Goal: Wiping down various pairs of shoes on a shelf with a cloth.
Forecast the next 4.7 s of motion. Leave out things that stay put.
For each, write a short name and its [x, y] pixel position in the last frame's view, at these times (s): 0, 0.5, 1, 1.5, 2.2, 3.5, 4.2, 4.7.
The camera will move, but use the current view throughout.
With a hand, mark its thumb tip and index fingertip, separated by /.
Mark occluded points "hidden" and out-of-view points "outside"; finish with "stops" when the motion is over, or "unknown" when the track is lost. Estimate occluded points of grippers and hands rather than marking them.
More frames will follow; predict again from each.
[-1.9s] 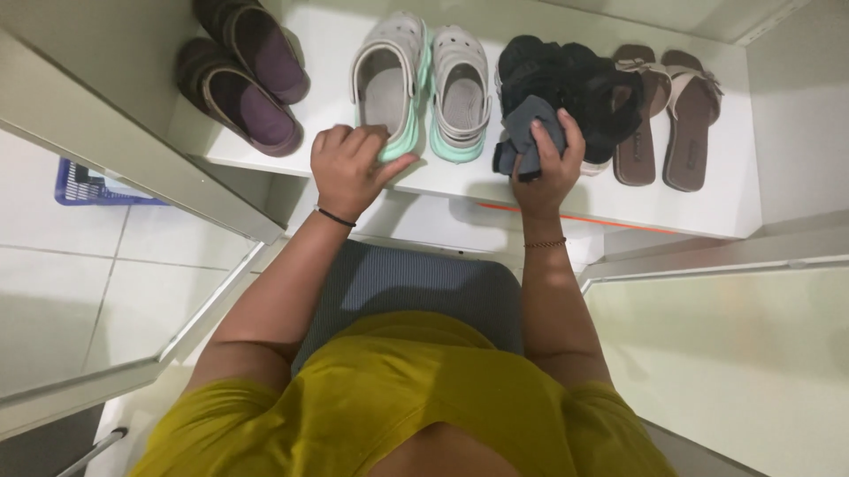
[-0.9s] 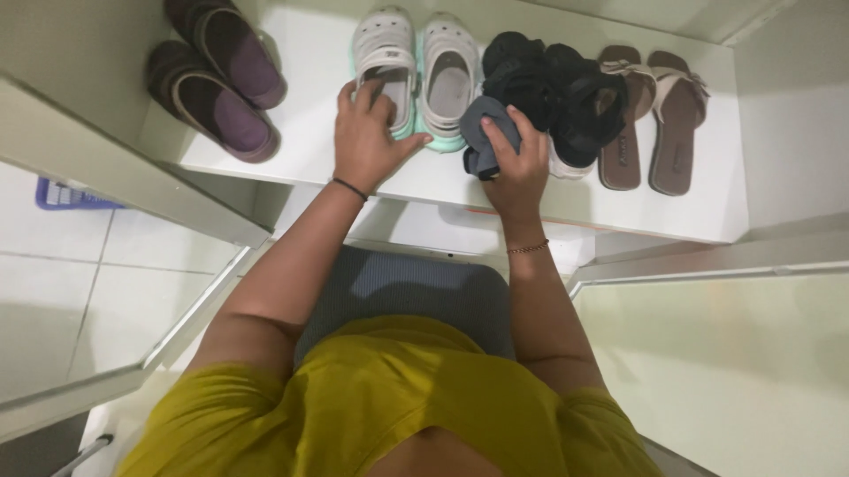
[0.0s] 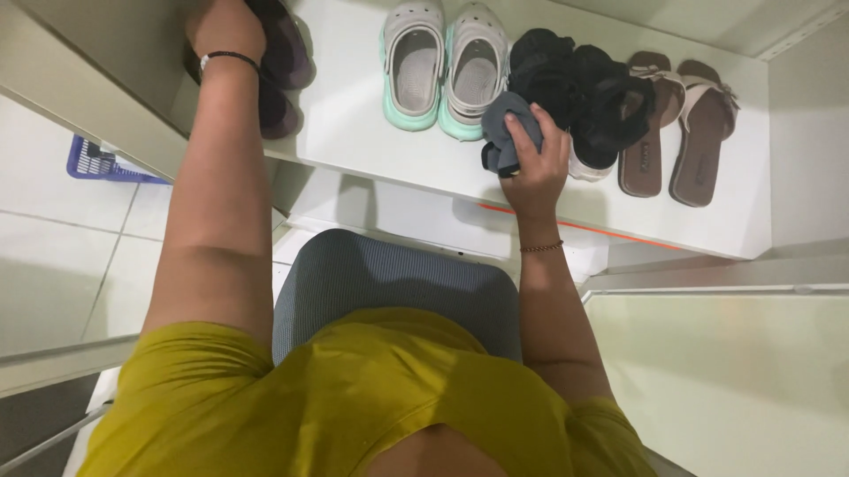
grey cleaning cloth: [507, 131] [515, 131] [513, 138] [448, 67] [384, 189] [398, 160] [417, 121] [467, 160]
purple sandal with brown straps: [276, 37] [342, 40] [376, 59] [410, 69] [401, 57] [376, 68] [362, 78] [331, 55]
left hand: [234, 11]/[236, 17] [322, 16]/[330, 10] [382, 57]/[371, 16] [410, 84]/[389, 32] [394, 71]/[369, 29] [406, 91]/[355, 65] [384, 86]/[359, 66] [324, 66]/[328, 62]
right hand: [502, 138]/[508, 117] [511, 140]/[517, 117] [506, 147]/[515, 129] [448, 100]/[460, 31] [389, 194]/[372, 170] [408, 187]/[395, 145] [420, 139]/[430, 83] [470, 175]/[469, 132]

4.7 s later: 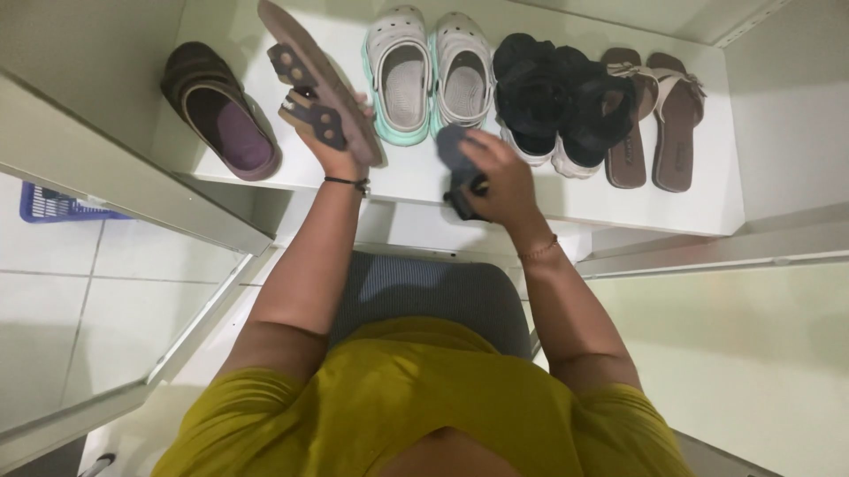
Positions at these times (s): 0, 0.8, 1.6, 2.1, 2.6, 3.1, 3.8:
grey cleaning cloth: [460, 170] [470, 168] [469, 168] [471, 167] [517, 114] [506, 107] [491, 164]
purple sandal with brown straps: [316, 85] [333, 71] stops
purple sandal with brown straps: [220, 111] [220, 111] [222, 115] [399, 111] [435, 114] [442, 121] [452, 136]
left hand: [309, 96]/[313, 91] [307, 74]/[303, 32] [267, 156]/[236, 132] [380, 147]/[370, 137] [417, 158]/[405, 139] [419, 167]/[420, 149] [412, 166]/[430, 155]
right hand: [465, 184]/[459, 143] [472, 178]/[472, 141] [472, 174]/[471, 139] [470, 171]/[472, 139] [511, 119]/[533, 84] [511, 116]/[527, 55] [486, 184]/[480, 131]

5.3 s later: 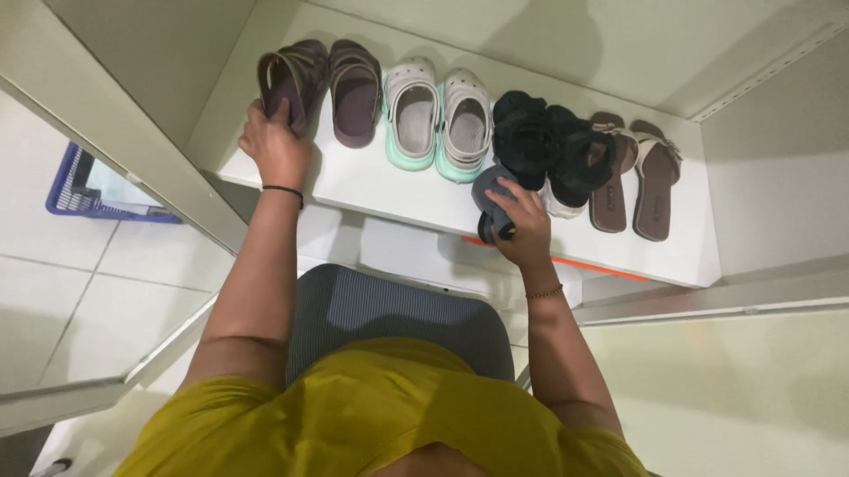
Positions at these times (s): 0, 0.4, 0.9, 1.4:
left hand: [293, 127]/[289, 102] [320, 136]/[304, 112] [312, 129]/[302, 116] [296, 141]/[286, 127]

